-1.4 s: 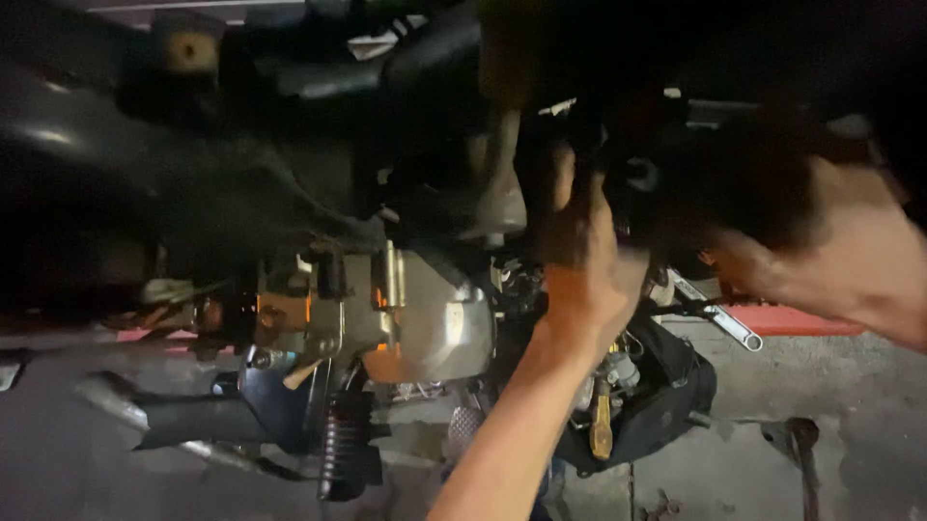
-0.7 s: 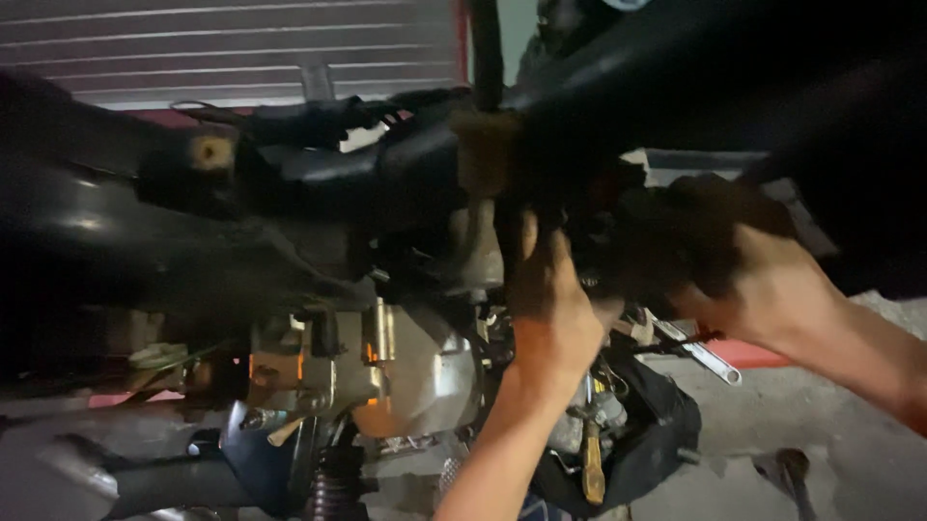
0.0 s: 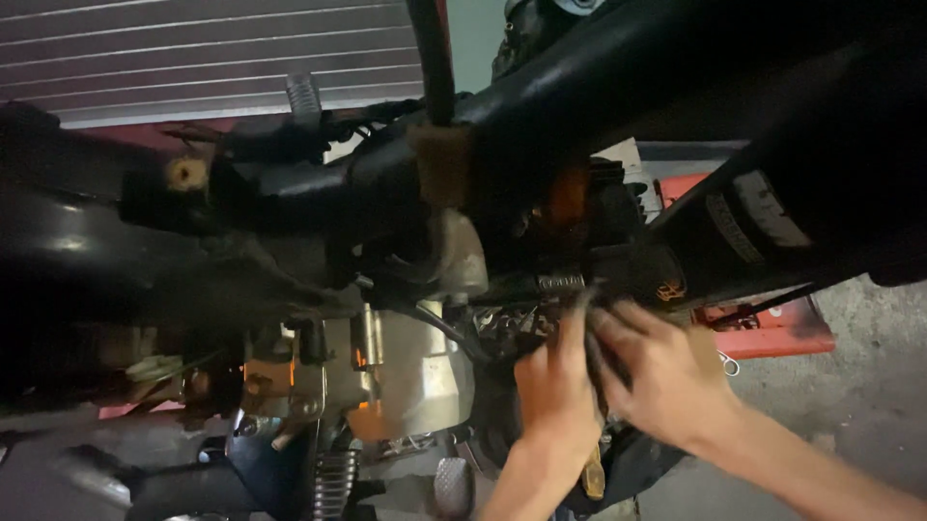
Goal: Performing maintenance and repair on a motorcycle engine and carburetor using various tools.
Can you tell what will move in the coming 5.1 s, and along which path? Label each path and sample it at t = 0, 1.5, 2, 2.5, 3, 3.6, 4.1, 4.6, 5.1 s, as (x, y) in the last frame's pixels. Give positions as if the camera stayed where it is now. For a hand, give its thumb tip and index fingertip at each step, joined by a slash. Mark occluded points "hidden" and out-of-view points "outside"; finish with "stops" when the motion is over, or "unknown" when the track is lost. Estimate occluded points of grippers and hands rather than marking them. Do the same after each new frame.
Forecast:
silver combination wrench: (594, 340) hidden hidden hidden hidden hidden hidden (663, 247) (666, 257)
left hand: (585, 353)/(577, 286) (553, 287)/(566, 246) (568, 289)/(567, 225) (583, 281)/(587, 234) (585, 281)/(608, 233) (581, 230)/(569, 211) (589, 259)/(609, 224) (590, 245)/(598, 239) (581, 250)/(643, 223)
right hand: (596, 350)/(588, 305) (590, 321)/(600, 278) (634, 263)/(632, 239) (645, 301)/(636, 261) (613, 261)/(609, 244) (656, 225)/(633, 179) (681, 281)/(684, 242) (649, 262)/(648, 248) (640, 263)/(628, 252)

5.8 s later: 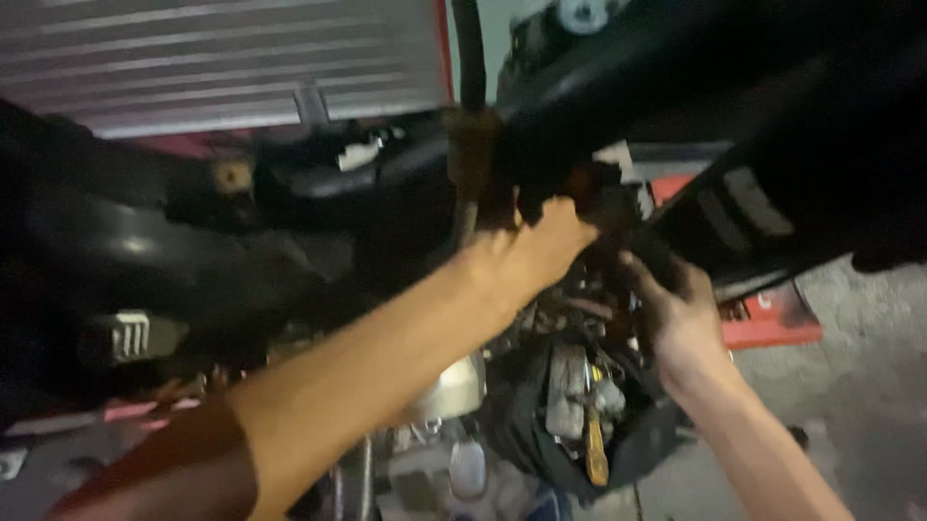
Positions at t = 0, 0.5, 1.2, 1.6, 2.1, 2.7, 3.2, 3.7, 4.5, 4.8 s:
silver combination wrench: (645, 249) (580, 301) (580, 283) (641, 240) (655, 250) (645, 266) (654, 263) (653, 204) (629, 264) (649, 251)
left hand: (559, 238)/(569, 237) (540, 203)/(551, 169) (552, 220)/(566, 194) (553, 229)/(574, 192) (560, 248)/(585, 202) (561, 248)/(578, 201) (578, 246)/(596, 193) (584, 241)/(586, 202) (558, 227)/(569, 224) (554, 227)/(544, 217)
right hand: (626, 255)/(614, 254) (590, 251)/(577, 238) (584, 234)/(571, 225) (660, 266)/(653, 240) (734, 234)/(752, 203) (695, 280)/(697, 286) (696, 281)/(698, 270) (704, 198)/(688, 186) (624, 260)/(610, 253) (626, 264)/(642, 233)

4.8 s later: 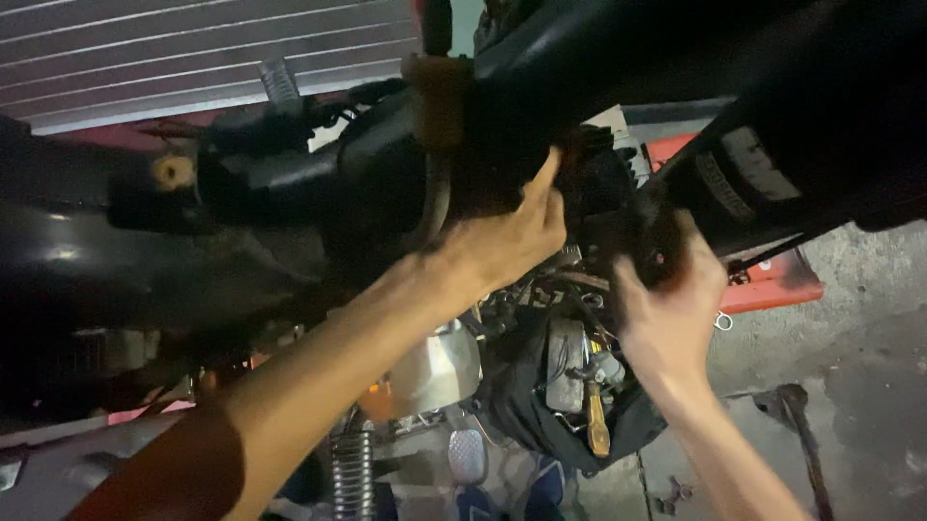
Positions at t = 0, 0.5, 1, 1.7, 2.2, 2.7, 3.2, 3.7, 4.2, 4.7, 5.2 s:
silver combination wrench: (645, 232) (578, 215) (601, 288) (632, 282) (631, 273) (606, 273) (591, 262) (590, 269) (614, 229) (556, 291) (584, 295)
left hand: (541, 210)/(531, 199) (505, 226)/(500, 213) (552, 278)/(522, 201) (557, 271)/(561, 206) (574, 271)/(544, 209) (567, 245)/(548, 213) (562, 263)/(533, 204) (558, 271)/(533, 189) (572, 234)/(540, 183) (533, 232)/(579, 171) (537, 256)/(576, 198)
right hand: (619, 247)/(636, 212) (579, 235)/(579, 212) (568, 257)/(613, 190) (622, 262)/(616, 228) (607, 242)/(614, 262) (628, 272)/(633, 224) (596, 252)/(610, 216) (592, 252)/(624, 210) (632, 249)/(614, 225) (577, 241)/(567, 229) (599, 242)/(583, 214)

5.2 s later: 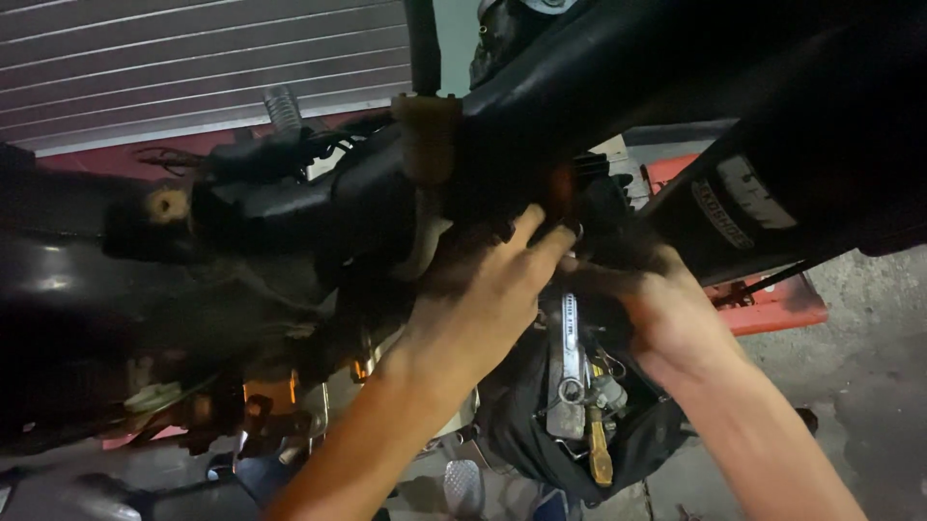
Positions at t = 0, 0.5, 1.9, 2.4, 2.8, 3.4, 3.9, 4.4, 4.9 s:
silver combination wrench: (571, 326) (625, 202) hidden (660, 249) (657, 253) (658, 251) (623, 245) (582, 238) (567, 274)
left hand: (526, 285)/(563, 230) (560, 252)/(555, 217) (534, 289)/(568, 223) (546, 254)/(571, 232) (563, 244)/(562, 239) (587, 260)/(574, 235) (538, 289)/(522, 237) (543, 294)/(525, 238) (549, 279)/(539, 233)
right hand: (585, 273)/(571, 245) (672, 285)/(670, 254) (665, 237)/(634, 190) (645, 254)/(639, 239) (629, 259)/(619, 248) (648, 255)/(636, 238) (597, 251)/(596, 211) (588, 264)/(593, 219) (585, 256)/(588, 205)

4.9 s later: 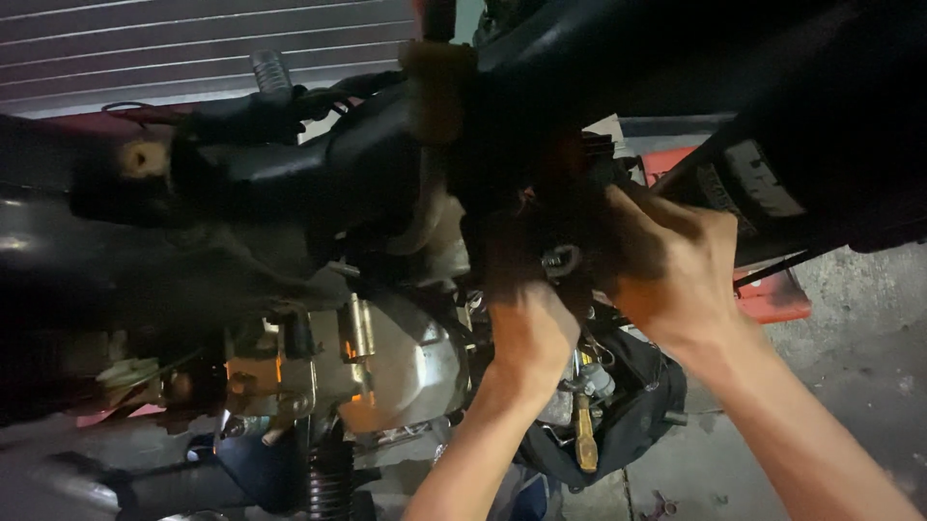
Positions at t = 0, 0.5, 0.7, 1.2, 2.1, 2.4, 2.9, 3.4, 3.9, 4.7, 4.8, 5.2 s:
silver combination wrench: (571, 260) (563, 223) (557, 231) (614, 195) (617, 387) (566, 430) (509, 459) (494, 485) (535, 451) hidden hidden hidden
carburetor with orange intake manifold: (558, 159) (558, 159) (558, 159) (558, 159) (558, 159) (558, 159) (558, 159) (558, 159) (558, 159) (550, 151) (549, 147) (556, 128)
small bolt: hidden hidden hidden hidden (568, 394) (540, 443) (396, 426) hidden hidden hidden hidden hidden
left hand: (550, 268)/(542, 220) (549, 303)/(516, 241) (539, 321)/(524, 261) (549, 303)/(519, 248) (556, 403)/(552, 376) (532, 460)/(528, 435) (413, 432)/(407, 419) (399, 400)/(377, 373) (411, 476)/(398, 463) (575, 276)/(513, 216) (578, 280)/(513, 223) (543, 243)/(517, 199)
right hand: (590, 243)/(596, 190) (592, 244)/(597, 197) (577, 239)/(585, 215) (600, 220)/(603, 193) (583, 380)/(577, 382) (546, 431)/(551, 433) (499, 474)/(514, 463) (488, 492)/(497, 481) (528, 456)/(531, 444) (583, 219)/(594, 176) (583, 219)/(591, 180) (576, 223)/(578, 197)

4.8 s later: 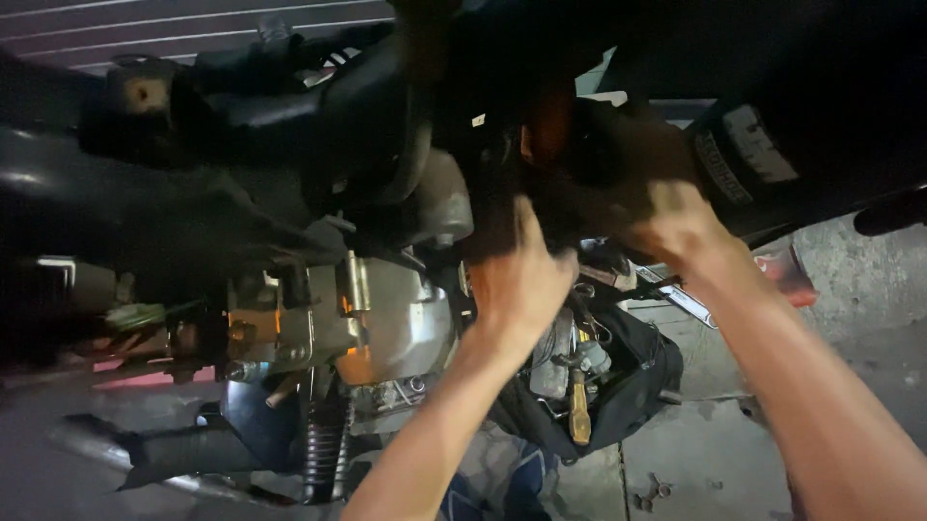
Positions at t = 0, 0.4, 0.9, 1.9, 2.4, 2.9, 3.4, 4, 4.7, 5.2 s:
carburetor with orange intake manifold: (547, 124) (559, 110) (557, 133) (753, 389) (750, 411) (748, 425) (585, 400) (646, 377) (604, 427) (553, 456)
black intake spacer gasket: hidden hidden hidden hidden hidden (530, 313) (556, 477) (553, 474) (550, 491) hidden
left hand: (572, 257)/(511, 200) (545, 227)/(520, 182) (514, 218)/(508, 178) (537, 217)/(554, 201) (557, 221)/(548, 189) (565, 302)/(544, 290) (541, 470)/(538, 465) (575, 465)/(572, 453) (541, 463)/(560, 451) outside/(578, 494)
right hand: (575, 192)/(585, 155) (575, 203)/(577, 178) (536, 183)/(573, 153) (752, 505)/(806, 460) unknown

